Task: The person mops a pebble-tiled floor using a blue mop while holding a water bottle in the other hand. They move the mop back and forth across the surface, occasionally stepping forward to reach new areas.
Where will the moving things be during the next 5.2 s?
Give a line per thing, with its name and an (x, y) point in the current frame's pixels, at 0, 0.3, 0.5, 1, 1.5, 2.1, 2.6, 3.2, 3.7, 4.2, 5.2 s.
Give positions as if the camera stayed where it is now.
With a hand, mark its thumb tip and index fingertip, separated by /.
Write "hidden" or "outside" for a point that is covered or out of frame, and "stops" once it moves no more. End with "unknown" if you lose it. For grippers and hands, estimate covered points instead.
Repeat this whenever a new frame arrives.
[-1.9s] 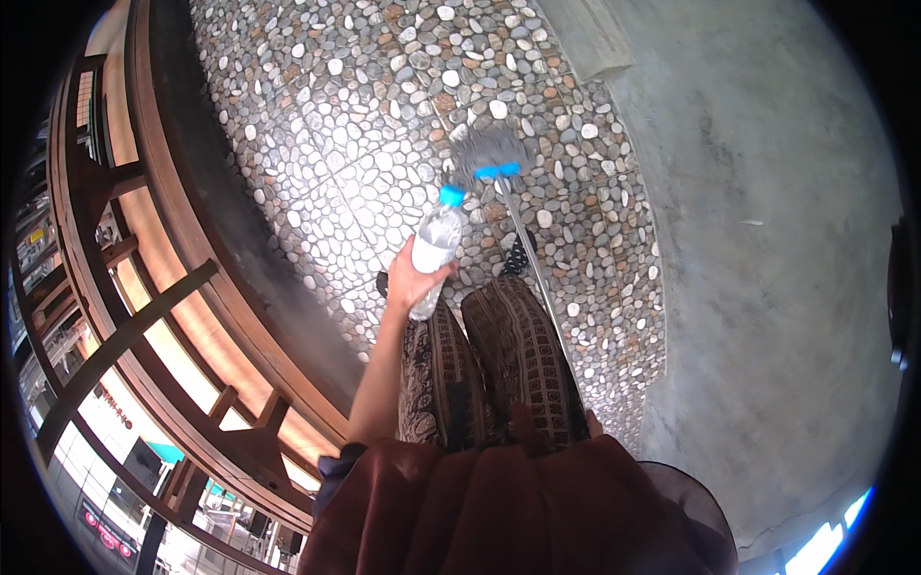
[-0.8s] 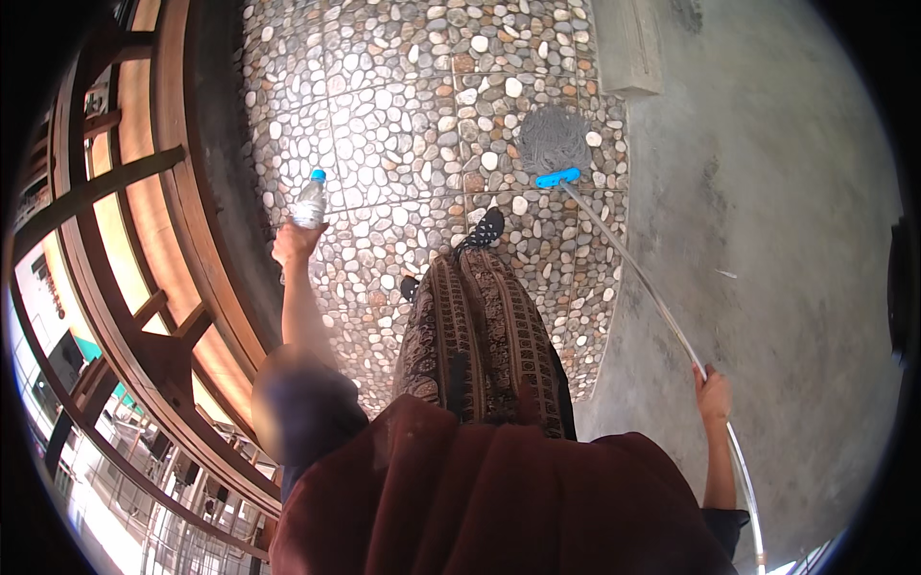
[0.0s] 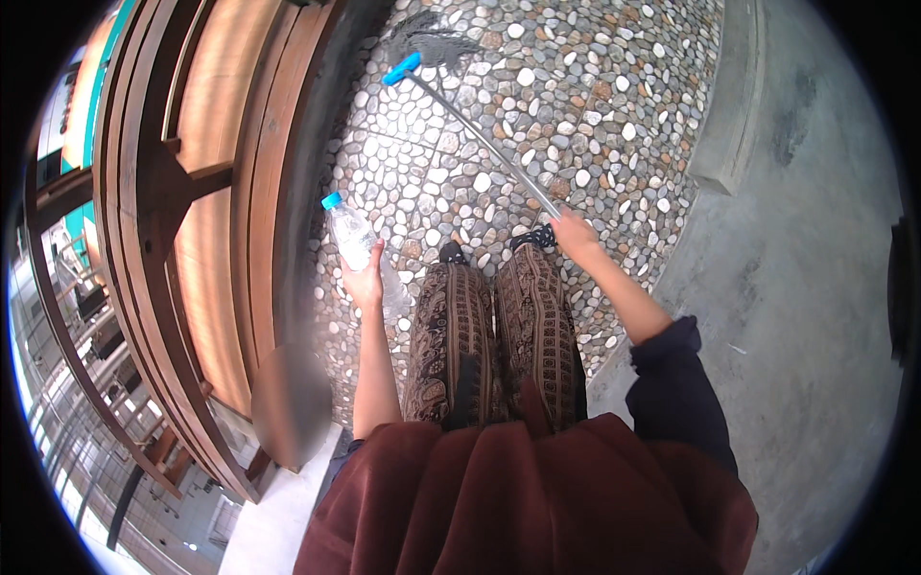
grey string mop with blue head and metal handle: (445, 105) (517, 173) (467, 149) (417, 166) (382, 110) (487, 146) (547, 201) (630, 176) (647, 276) (677, 239) (690, 259)
clear plastic water bottle with blue cap: (357, 244) (341, 273) (333, 298) (348, 287) (331, 279) (390, 249) (443, 249) (523, 273) (566, 286) (587, 292) (616, 305)
left hand: (379, 241)/(353, 243) (364, 278)/(342, 274) (355, 302)/(339, 297) (368, 292)/(351, 286) (356, 288)/(337, 279) (410, 272)/(391, 252) (462, 275)/(442, 249) (541, 294)/(524, 274) (578, 305)/(563, 281) (597, 312)/(585, 287) (620, 324)/(615, 298)
right hand: (558, 223)/(568, 223) (661, 307)/(673, 302) (619, 271)/(633, 266) (551, 304)/(563, 300) (446, 221)/(444, 222) (517, 302)/(507, 312) (556, 372)/(549, 357) (616, 263)/(602, 255) (626, 387)/(627, 384) (644, 329)/(641, 339) (647, 356)/(642, 360)

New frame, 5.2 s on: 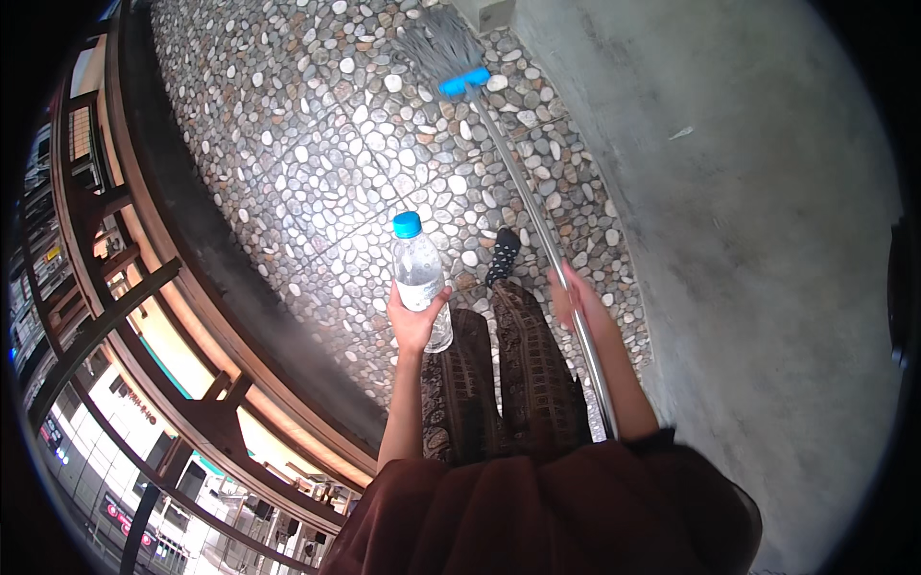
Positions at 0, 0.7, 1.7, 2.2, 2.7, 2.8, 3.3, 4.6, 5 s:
grey string mop with blue head and metal handle: (489, 125) (526, 120) (311, 271) (511, 201) (302, 268) (274, 284) (295, 284) (331, 349) (407, 346)
clear plastic water bottle with blue cap: (420, 280) (446, 275) (351, 402) (296, 324) (276, 385) (289, 402) (356, 439) (387, 461) (400, 466)
left hand: (447, 290)/(420, 273) (467, 292)/(442, 270) (366, 409)/(354, 403) (312, 340)/(291, 332) (288, 387)/(280, 390) (300, 403)/(295, 406) (363, 437)/(359, 438) (390, 455)/(386, 458) (405, 463)/(399, 462)
right hand: (566, 265)/(557, 278) (592, 265)/(592, 273) (394, 261)/(422, 242) (600, 255)/(632, 252) (373, 278)/(396, 260) (326, 282)/(345, 265) (367, 269)/(386, 248) (405, 344)/(422, 327) (521, 387)/(537, 370)

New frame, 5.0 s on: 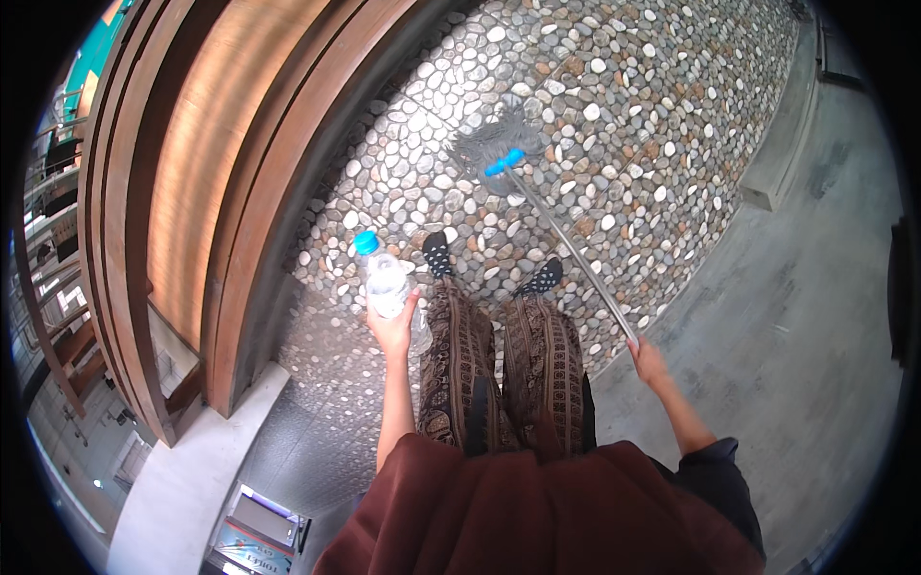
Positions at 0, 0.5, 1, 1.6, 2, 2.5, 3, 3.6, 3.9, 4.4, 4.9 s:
grey string mop with blue head and metal handle: (534, 198) (460, 155) (479, 100) (520, 199) (580, 133) (587, 220) (605, 274) (682, 263) (634, 321) (703, 256) (625, 330)
clear plastic water bottle with blue cap: (386, 285) (357, 241) (362, 240) (387, 250) (402, 249) (505, 240) (621, 210) (676, 237) (621, 286) (651, 291) (625, 300)
left hand: (417, 291)/(384, 278) (382, 264)/(356, 240) (386, 264)/(361, 232) (409, 277)/(391, 240) (420, 282)/(406, 240) (505, 275)/(492, 232) (602, 232)/(611, 184) (674, 265)/(671, 229) (624, 309)/(618, 276) (649, 315)/(649, 284) (628, 322)/(625, 292)
right hand: (628, 344)/(637, 343) (522, 312)/(533, 319) (490, 209)/(491, 198) (498, 347)/(502, 327) (543, 218)/(544, 205) (539, 331)/(539, 313) (538, 392)/(538, 374) (628, 336)/(627, 321) (575, 429)/(569, 416) (648, 325)/(641, 327) (565, 442)/(564, 444)

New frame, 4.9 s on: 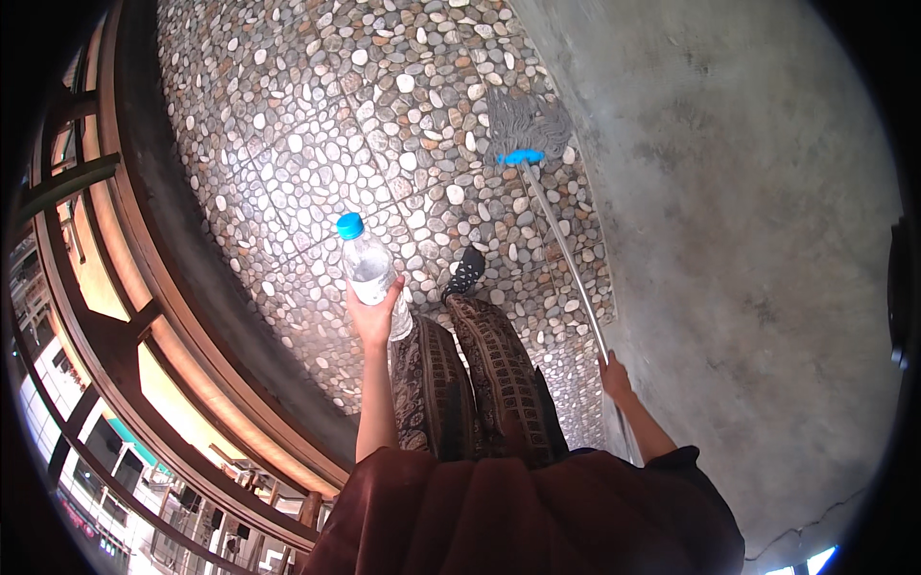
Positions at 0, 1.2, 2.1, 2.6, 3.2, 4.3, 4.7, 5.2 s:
grey string mop with blue head and metal handle: (541, 197) (259, 291) (381, 215) (225, 274) (466, 175) (321, 352) (490, 313) (461, 373)
clear plastic water bottle with blue cap: (371, 273) (260, 383) (274, 373) (286, 381) (350, 389) (339, 431) (384, 374) (319, 398)
left hand: (401, 278)/(370, 264) (274, 380)/(257, 375) (286, 374)/(276, 368) (300, 381)/(287, 378) (367, 390)/(348, 377) (355, 433)/(341, 435) (400, 391)/(375, 377) (336, 413)/(309, 400)
right hand: (598, 356)/(609, 352) (315, 282)/(336, 271) (492, 271)/(531, 268) (282, 270)/(300, 254) (593, 223)/(623, 214) (410, 342)/(424, 323) (616, 394)/(638, 386) (547, 438)/(563, 430)

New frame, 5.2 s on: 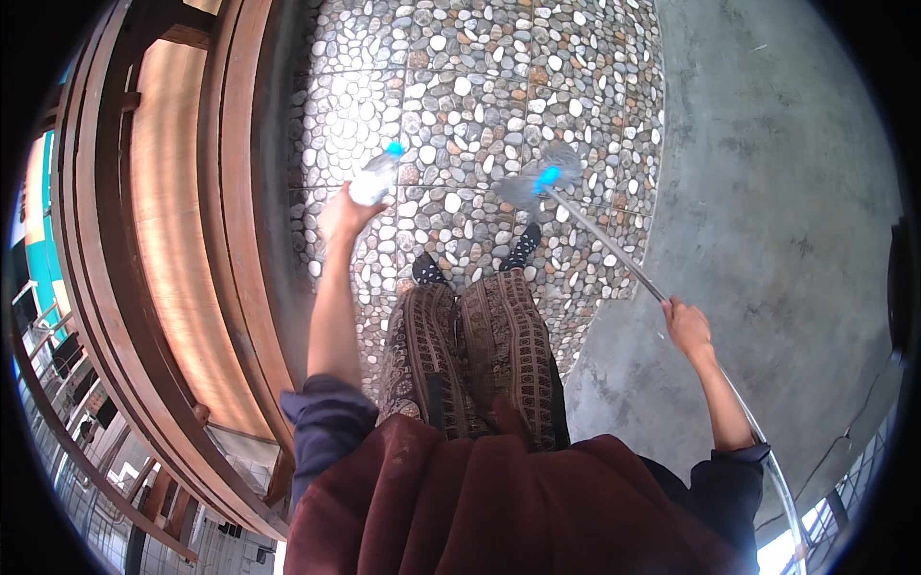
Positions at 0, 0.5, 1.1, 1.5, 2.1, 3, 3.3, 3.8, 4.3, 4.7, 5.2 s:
grey string mop with blue head and metal handle: (580, 216) (338, 156) (344, 171) (367, 186) (387, 132) (466, 154) (512, 214) (562, 148) (618, 202) (633, 166) (679, 190)
clear plastic water bottle with blue cap: (371, 181) (270, 307) (312, 303) (318, 305) (339, 292) (392, 288) (435, 289) (507, 285) (567, 278) (580, 277) (613, 281)
left hand: (385, 210)/(347, 184) (289, 298)/(268, 298) (340, 306)/(312, 295) (344, 311)/(319, 298) (369, 304)/(343, 283) (417, 306)/(392, 279) (458, 310)/(435, 283) (528, 303)/(506, 280) (585, 297)/(565, 273) (593, 298)/(576, 271) (624, 303)/(611, 276)
right hand: (664, 303)/(672, 305) (434, 209)/(446, 199) (433, 249)/(433, 243) (444, 334)/(437, 313) (419, 228)/(411, 218) (482, 272)/(486, 273) (529, 363)/(535, 352) (565, 263)/(569, 253) (637, 336)/(645, 359) (626, 280)/(635, 277) (666, 285)/(670, 274)

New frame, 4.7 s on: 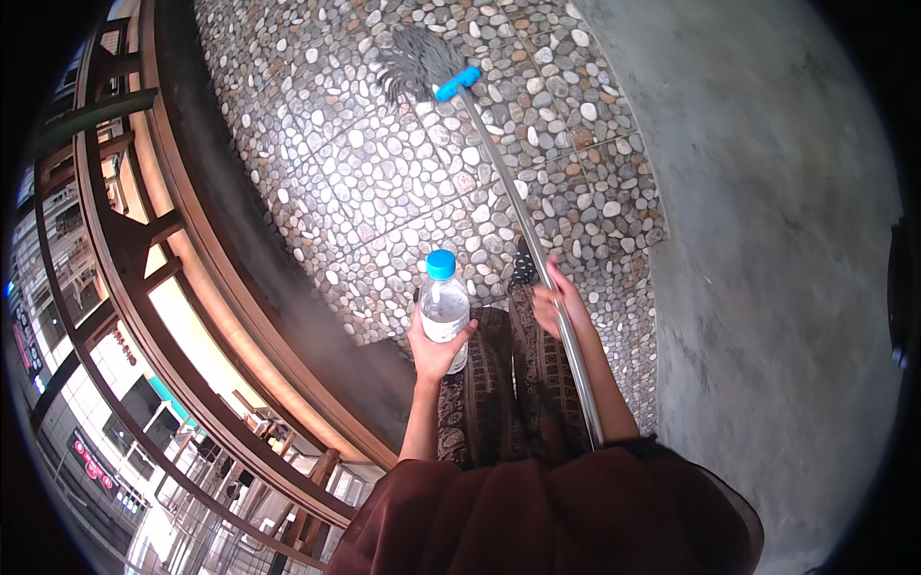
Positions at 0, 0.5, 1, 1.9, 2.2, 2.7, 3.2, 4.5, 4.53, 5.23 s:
grey string mop with blue head and metal handle: (481, 128) (585, 101) (594, 129) (567, 94) (546, 165) (393, 272) (434, 249) (488, 360) (474, 353) (502, 324)
clear plastic water bottle with blue cap: (445, 309) (494, 294) (471, 281) (485, 215) (444, 276) (418, 363) (448, 323) (458, 422) (456, 421) (445, 433)
left hand: (471, 325)/(442, 303) (521, 315)/(495, 287) (495, 300)/(469, 276) (499, 240)/(477, 220) (464, 288)/(444, 275) (436, 367)/(421, 363) (459, 340)/(435, 328) (472, 413)/(453, 413) (473, 415)/(455, 415) (459, 431)/(448, 429)
right hand: (550, 267)/(556, 261) (635, 240)/(634, 222) (654, 309)/(663, 300) (638, 225)/(647, 226) (648, 324)/(653, 303) (526, 280)/(533, 261) (583, 266)/(611, 249) (570, 357)/(570, 343) (553, 349)/(552, 335) (637, 355)/(644, 335)

